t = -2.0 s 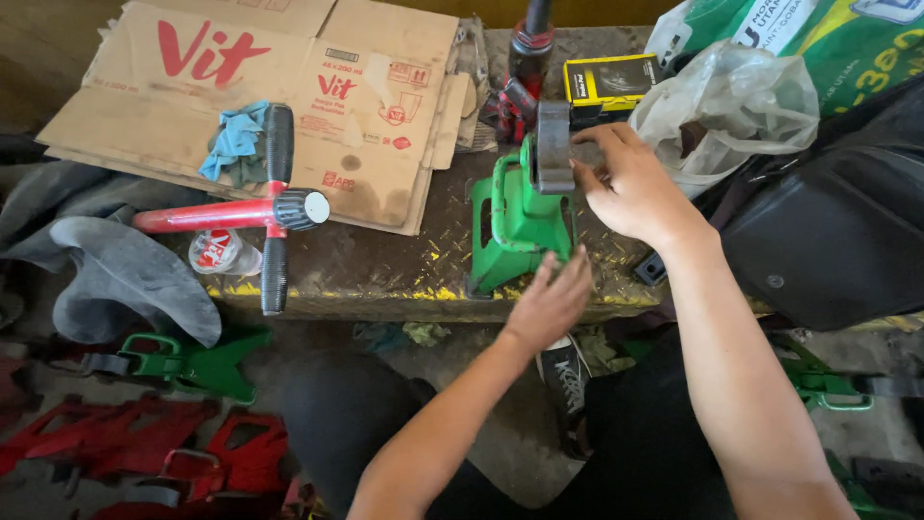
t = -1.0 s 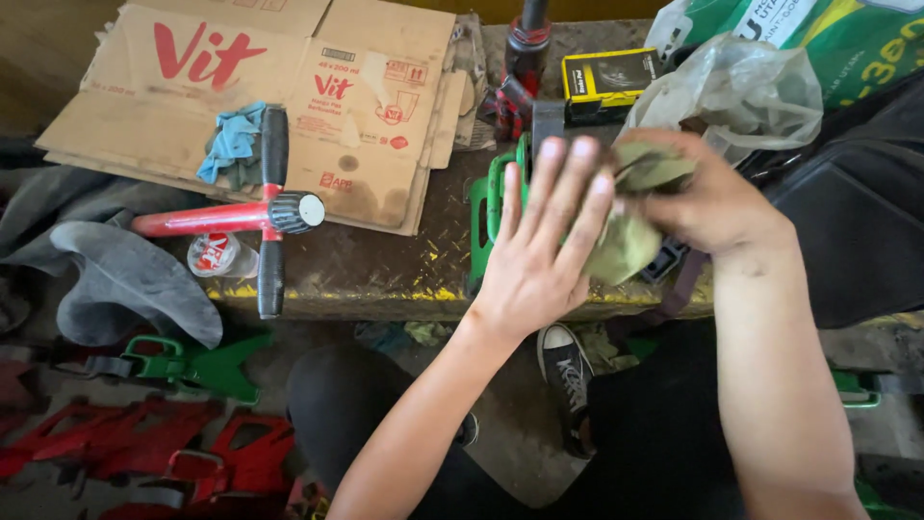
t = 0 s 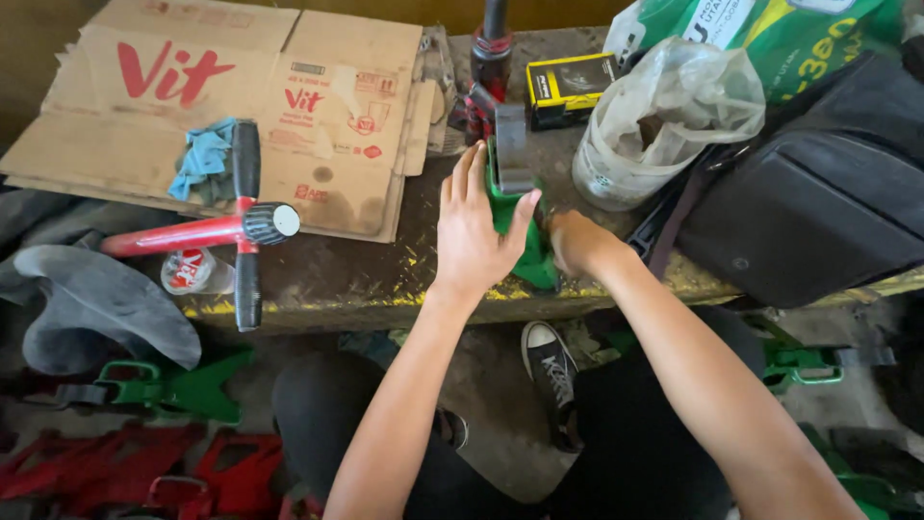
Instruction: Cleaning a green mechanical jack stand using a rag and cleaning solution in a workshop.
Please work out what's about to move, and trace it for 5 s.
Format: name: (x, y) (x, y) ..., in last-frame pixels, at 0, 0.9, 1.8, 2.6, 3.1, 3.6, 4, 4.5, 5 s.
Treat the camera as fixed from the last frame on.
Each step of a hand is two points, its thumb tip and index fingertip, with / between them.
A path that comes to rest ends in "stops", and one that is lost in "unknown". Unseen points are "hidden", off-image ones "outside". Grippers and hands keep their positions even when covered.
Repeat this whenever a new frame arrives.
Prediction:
green jack stand: (513, 217) (524, 231) (413, 207) (446, 200) (450, 192) (448, 193) (464, 202) (471, 199) (471, 213)
olive green rag: (550, 228) (548, 236) (494, 188) (556, 176) (585, 153) (576, 160) (594, 164) hidden hidden
left hand: (535, 196)/(478, 149) (551, 175)/(480, 145) (344, 187)/(358, 188) (370, 211)/(380, 203) (373, 211)/(385, 200) (387, 216)/(388, 214) (397, 216)/(396, 167) (400, 218)/(401, 185) (408, 227)/(409, 177)
right hand: (565, 260)/(555, 244) (553, 227)/(551, 225) (513, 187)/(491, 198) (554, 155)/(538, 169) (551, 135)/(534, 145) (558, 138)/(547, 144) (620, 97)/(554, 115) (560, 155)/(539, 157) (546, 177)/(524, 169)

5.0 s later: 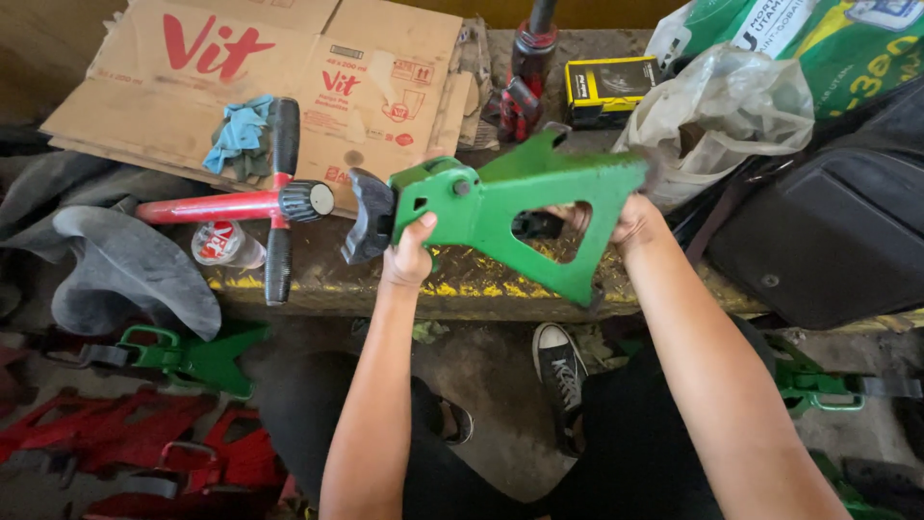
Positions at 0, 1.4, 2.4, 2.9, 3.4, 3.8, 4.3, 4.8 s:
green jack stand: (498, 207) (505, 205) (510, 211) (500, 205) (494, 189) (494, 186) (502, 194) (501, 195)
olive green rag: hidden hidden hidden hidden hidden (558, 225) (601, 245) (619, 222)
left hand: (432, 216)/(436, 167) (436, 226)/(433, 182) (450, 224)/(452, 171) (431, 218)/(434, 184) (424, 206)/(430, 190) (423, 204)/(430, 187) (436, 209)/(436, 180) (435, 208)/(434, 181)
right hand: (572, 177)/(550, 168) (526, 177)/(520, 171) (580, 164)/(565, 154) (543, 240)/(538, 205) (556, 243)/(544, 223) (566, 242)/(551, 239) (584, 179)/(552, 204) (624, 167)/(595, 170)

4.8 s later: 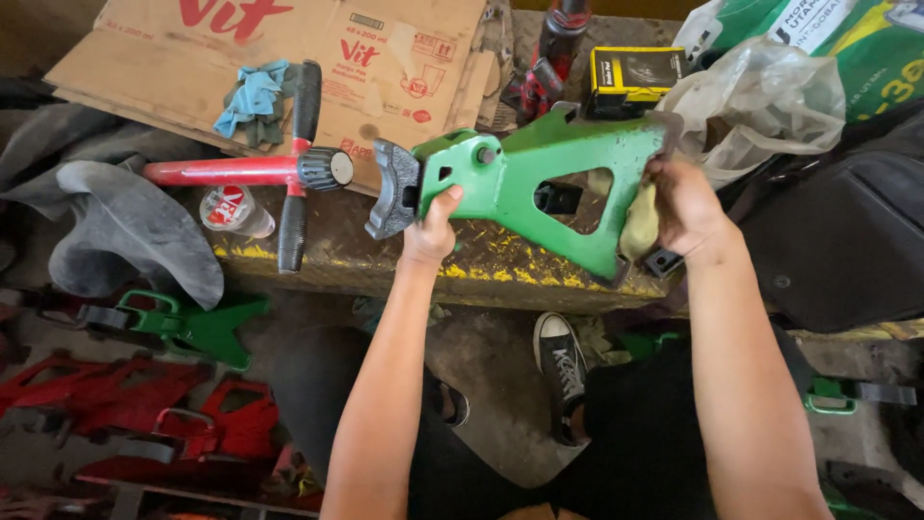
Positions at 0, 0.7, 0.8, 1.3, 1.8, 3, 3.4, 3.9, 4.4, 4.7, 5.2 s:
green jack stand: (523, 179) (531, 180) (534, 174) (535, 180) (539, 183) (536, 198) (529, 185) stops
olive green rag: (640, 214) (638, 166) (618, 170) (630, 183) (628, 164) (573, 138) (617, 126) (653, 122) (664, 127) (660, 121) (647, 127)
left hand: (453, 189)/(453, 161) (463, 193)/(470, 167) (472, 189)/(470, 157) (482, 189)/(473, 138) (492, 189)/(469, 130) (507, 205)/(494, 138) (471, 195)/(471, 144) (458, 194)/(463, 156) (461, 196)/(459, 150) (455, 197)/(456, 165) (461, 195)/(460, 148)
right hand: (650, 157)/(619, 159) (672, 134)/(683, 130) (630, 159)/(640, 142) (734, 134)/(682, 161) (632, 107)/(622, 117) (574, 157)/(549, 136) (652, 115)/(639, 114) (658, 104)/(633, 114) (666, 103)/(634, 127) (666, 103)/(639, 111) (664, 107)/(641, 121)

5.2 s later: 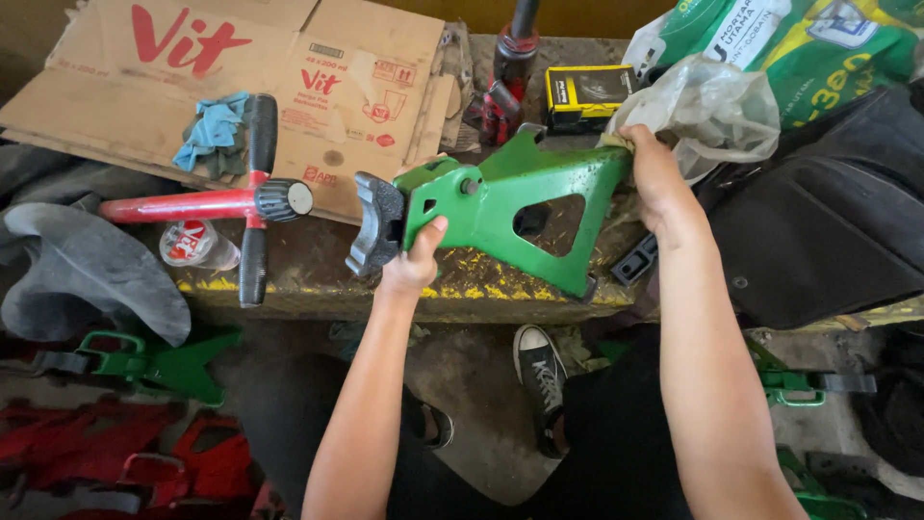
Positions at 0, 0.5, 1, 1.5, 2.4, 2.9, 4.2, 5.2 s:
green jack stand: (502, 205) (498, 200) (500, 201) (516, 206) (489, 182) (497, 191) (489, 170) (511, 199)
olive green rag: (618, 144) (626, 180) (610, 138) (628, 153) (598, 206) (601, 207) (623, 164) (567, 177)
left hand: (443, 216)/(440, 171) (435, 215)/(430, 176) (443, 211)/(438, 175) (473, 218)/(453, 159) (451, 195)/(424, 165) (457, 198)/(448, 172) (459, 200)/(409, 168) (471, 278)/(482, 219)
right hand: (632, 125)/(612, 139) (626, 120)/(617, 147) (653, 103)/(640, 103) (647, 118)/(646, 141) (609, 182)/(604, 195) (616, 193)/(606, 223) (622, 164)/(622, 163) (576, 163)/(569, 179)

